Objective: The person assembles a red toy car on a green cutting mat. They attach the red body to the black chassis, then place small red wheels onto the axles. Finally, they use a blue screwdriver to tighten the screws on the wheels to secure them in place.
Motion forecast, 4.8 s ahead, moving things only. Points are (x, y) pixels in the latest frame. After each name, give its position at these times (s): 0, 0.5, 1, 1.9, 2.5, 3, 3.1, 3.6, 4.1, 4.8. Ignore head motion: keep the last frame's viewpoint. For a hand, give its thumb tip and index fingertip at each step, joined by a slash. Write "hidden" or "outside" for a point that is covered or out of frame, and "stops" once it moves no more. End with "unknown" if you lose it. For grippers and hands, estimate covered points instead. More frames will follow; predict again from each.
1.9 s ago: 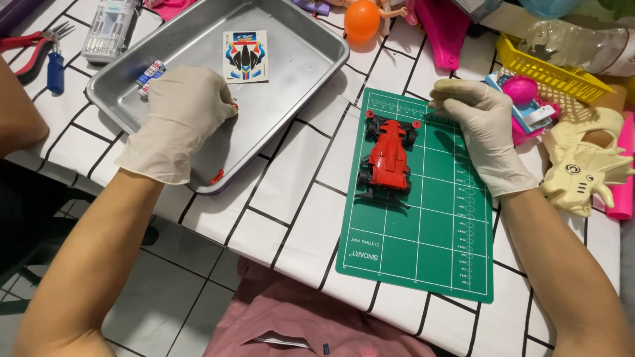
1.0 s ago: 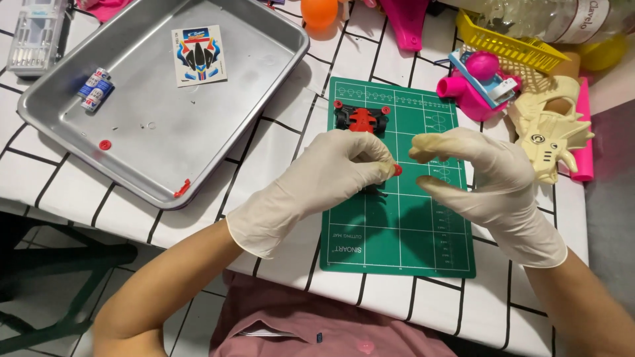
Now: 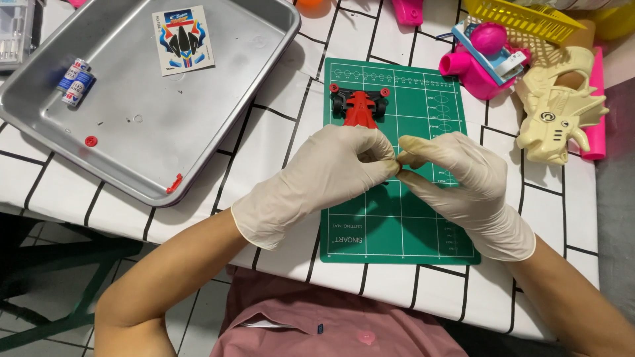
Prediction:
small red roller wheel: (396, 175) (396, 183) (387, 184) stops
small red roller wheel: (91, 141) (91, 141) (91, 141) (91, 141) (91, 141) hidden hidden hidden (389, 187) (386, 184)
left hand: (393, 167)/(387, 172) (369, 127)/(378, 107) (367, 135)/(371, 123) (367, 141)/(371, 127) (260, 129)/(270, 123) (83, 136)/(71, 139) (73, 134)/(73, 137) (73, 94)/(84, 98) (387, 187)/(393, 169) (380, 189)/(389, 171)
right hand: (393, 164)/(407, 145) (394, 188)/(401, 173) (387, 188)/(391, 177) (386, 185)/(386, 177) (404, 168)/(408, 152) (414, 153)/(416, 135) (416, 150)/(418, 134) (418, 149)/(423, 138) (392, 186)/(410, 163) (386, 179)/(398, 167)

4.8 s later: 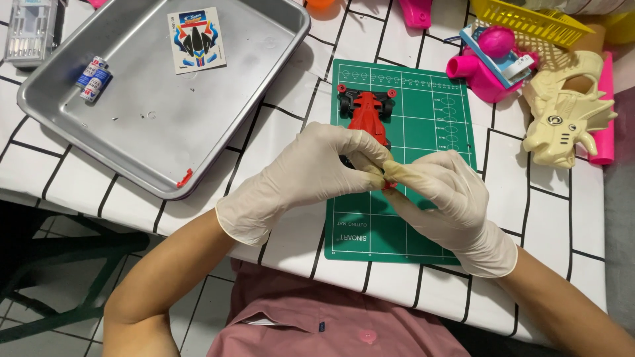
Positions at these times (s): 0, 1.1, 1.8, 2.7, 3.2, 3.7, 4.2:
small red roller wheel: (386, 182) (332, 181) stops
left hand: (380, 187)/(389, 169) (321, 150)/(339, 130) (313, 157)/(337, 126) (344, 170)/(344, 129) (331, 165)/(338, 126) (364, 160)/(343, 165) (375, 160)/(373, 158)
right hand: (387, 178)/(398, 166) (340, 170)/(329, 150) (344, 169)/(330, 144) (341, 173)/(329, 140) (336, 175)/(329, 146) (380, 160)/(347, 108) (370, 168)/(362, 91)

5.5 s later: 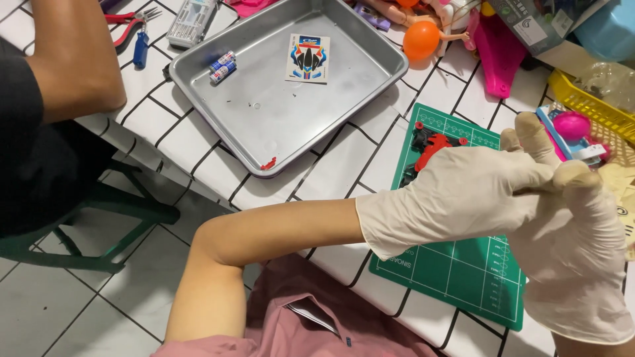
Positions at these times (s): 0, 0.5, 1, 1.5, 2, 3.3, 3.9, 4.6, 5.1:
blue-handled screwdriver: (141, 48) (141, 48) (141, 48) (141, 48) (141, 48) (141, 48) (141, 48) (132, 47) outside
left hand: (549, 197)/(562, 186) (467, 135)/(441, 140) (286, 101)/(296, 96) (370, 91)/(370, 94) (480, 137)/(480, 134) (429, 173)/(430, 167) (337, 190)/(350, 184) (284, 159)/(289, 151) (336, 166)/(334, 165)
right hand: (587, 177)/(566, 179) (593, 145)/(564, 169) (535, 142)/(523, 144) (507, 145)/(506, 139) (500, 131)/(514, 121) (475, 146)/(470, 130) (170, 40)/(153, 23) (141, 42)/(130, 44) outside

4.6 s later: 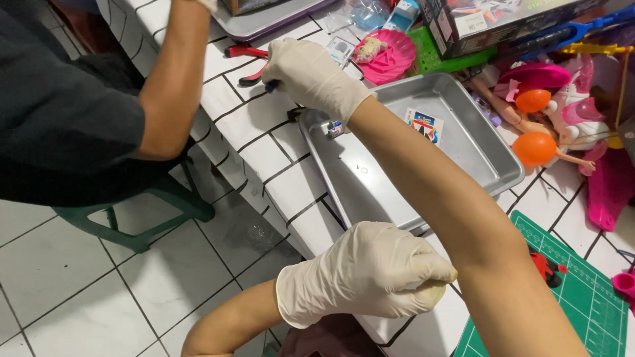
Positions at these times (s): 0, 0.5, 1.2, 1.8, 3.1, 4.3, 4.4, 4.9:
blue-handled screwdriver: (271, 85) (381, 45) outside outside outside outside outside outside
left hand: (432, 269)/(448, 270) (501, 308)/(511, 315) outside outside/(631, 268) (626, 295)/outside outside outside (563, 271)/(570, 253)
right hand: (280, 83)/(271, 83) (381, 35)/(377, 33) outside outside outside outside outside outside

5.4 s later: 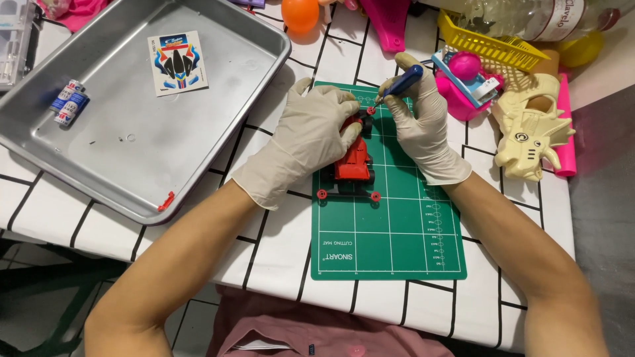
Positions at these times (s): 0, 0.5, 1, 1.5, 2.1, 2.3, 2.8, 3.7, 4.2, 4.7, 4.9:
blue-handled screwdriver: (400, 84) (397, 85) (396, 83) (396, 82) (409, 77) (413, 74) (412, 75) (413, 92) (417, 90) (421, 72) (413, 73)
left hand: (360, 125)/(356, 102) (360, 127)/(354, 106) (359, 127)/(356, 108) (359, 128)/(355, 111) (374, 116)/(367, 71) (369, 116)/(366, 74) (367, 115)/(367, 78) (367, 105)/(371, 72) (368, 107)/(374, 71) (361, 118)/(355, 95) (363, 127)/(354, 108)
right hand: (386, 94)/(398, 60) (383, 94)/(391, 71) (378, 94)/(393, 66) (382, 92)/(410, 51) (393, 85)/(426, 50) (397, 81)/(431, 46) (394, 85)/(427, 47) (385, 104)/(433, 71) (388, 100)/(439, 62) (401, 80)/(447, 32) (396, 83)/(441, 35)

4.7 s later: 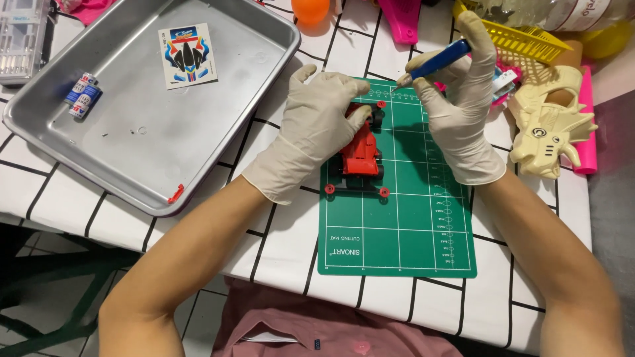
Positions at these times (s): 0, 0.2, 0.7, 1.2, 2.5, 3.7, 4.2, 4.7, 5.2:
blue-handled screwdriver: (434, 63) (426, 65) (408, 74) (405, 75) stops
left hand: (371, 112)/(365, 88) (372, 121)/(364, 101) (372, 123)/(367, 105) (372, 121)/(365, 106) (370, 120)/(365, 108) (367, 124)/(374, 107) (367, 126)/(375, 105) (367, 128)/(377, 106) (368, 125)/(373, 110)
right hand: (413, 73)/(463, 21) (407, 76)/(456, 25) (395, 87)/(426, 42) (393, 88)/(419, 45) (389, 89)/(417, 48) (400, 83)/(416, 53) stops

